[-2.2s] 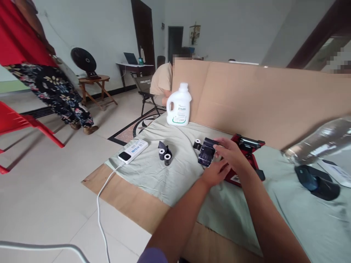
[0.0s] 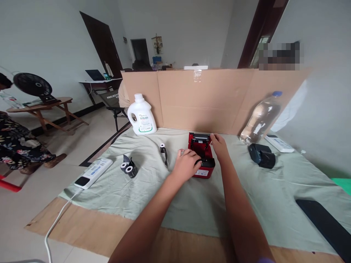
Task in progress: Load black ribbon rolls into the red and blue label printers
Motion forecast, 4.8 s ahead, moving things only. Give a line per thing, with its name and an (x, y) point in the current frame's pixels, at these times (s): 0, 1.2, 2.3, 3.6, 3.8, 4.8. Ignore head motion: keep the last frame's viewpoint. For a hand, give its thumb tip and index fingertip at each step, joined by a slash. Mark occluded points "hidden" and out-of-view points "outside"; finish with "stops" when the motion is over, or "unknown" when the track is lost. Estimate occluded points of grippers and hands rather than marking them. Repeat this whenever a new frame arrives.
red label printer: (202, 159) (201, 158) (201, 159) (201, 159) (201, 159) (143, 134)
black ribbon roll with long tail: (163, 148) (163, 148) (164, 150) (145, 166) stops
black ribbon roll: (131, 171) (131, 171) (131, 171) (128, 165) (119, 177) (119, 177)
left hand: (201, 161)/(201, 160) (190, 154)/(191, 146) (162, 153)/(166, 146) (129, 164)/(130, 152) (148, 159)/(151, 153) (140, 134)/(143, 130)
right hand: (211, 134)/(207, 136) (211, 155)/(210, 147) (211, 154)/(211, 149) (214, 159)/(212, 154) (214, 164)/(215, 154) (148, 141)/(154, 130)

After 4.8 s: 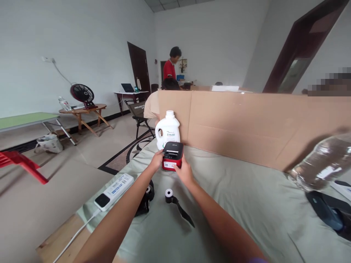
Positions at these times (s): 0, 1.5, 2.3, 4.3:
dark blue label printer: (332, 213) (332, 213) (332, 213) (271, 191)
black ribbon roll: (142, 207) hidden (154, 207) (155, 196)
right hand: (174, 163)/(181, 151) (234, 222)/(224, 206) (234, 222)/(225, 206) (296, 206)/(287, 193)

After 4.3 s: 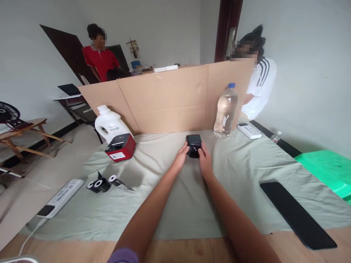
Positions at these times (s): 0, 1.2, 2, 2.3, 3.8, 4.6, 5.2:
dark blue label printer: (194, 145) (164, 165) stops
right hand: (200, 149)/(201, 143) (169, 167)/(175, 158) (168, 167)/(176, 158) stops

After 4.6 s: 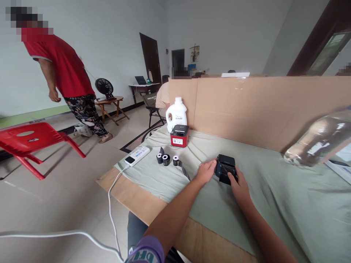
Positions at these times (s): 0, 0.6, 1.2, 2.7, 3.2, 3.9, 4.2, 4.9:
black ribbon roll: hidden hidden hidden (225, 161) (222, 152) (210, 159) (211, 158) (210, 147)
left hand: (214, 161)/(217, 159) (215, 161)/(218, 160) (216, 161)/(218, 160) (215, 161)/(218, 160) (208, 158)/(208, 149) (204, 155)/(208, 153) (207, 154)/(207, 156) (201, 154)/(211, 163)
right hand: (230, 172)/(233, 165) (229, 173)/(233, 166) (231, 171)/(234, 164) (229, 163)/(227, 160) (226, 150)/(223, 147) (213, 157)/(208, 154) (211, 157)/(208, 153) (204, 149)/(203, 145)

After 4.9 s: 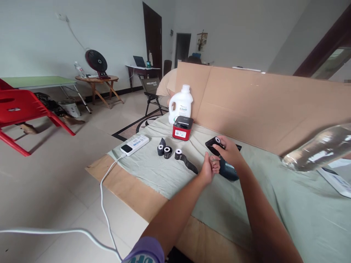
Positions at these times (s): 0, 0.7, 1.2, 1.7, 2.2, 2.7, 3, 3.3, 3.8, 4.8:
black ribbon roll with long tail: (178, 154) (178, 154) (199, 146) (223, 150) (206, 154) (228, 153) (232, 160) (231, 160) (228, 162) hidden
black ribbon roll: (216, 144) (181, 140) stops
right hand: (213, 145)/(212, 141) (178, 142)/(181, 138) (204, 149)/(205, 146) (231, 152)/(232, 150) (213, 157)/(213, 154) (233, 154)/(230, 152) (237, 159)/(233, 155) (235, 158)/(231, 155) (235, 160)/(230, 157) (238, 155)/(234, 155)

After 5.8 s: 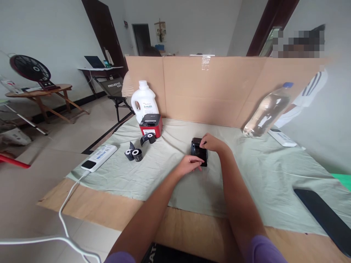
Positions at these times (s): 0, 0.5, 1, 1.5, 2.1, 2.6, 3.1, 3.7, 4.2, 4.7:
dark blue label printer: (200, 150) (198, 150) (194, 143) (202, 148) (200, 147) (199, 149) (203, 151) (210, 150) (208, 153) (245, 139)
left hand: (203, 163)/(205, 163) (203, 162)/(205, 161) (200, 159)/(203, 159) (190, 153)/(194, 146) (192, 152)/(194, 144) (193, 151)/(194, 144) (193, 151)/(192, 144) (194, 152)/(193, 141) (194, 152)/(193, 143) (221, 143)/(217, 139)

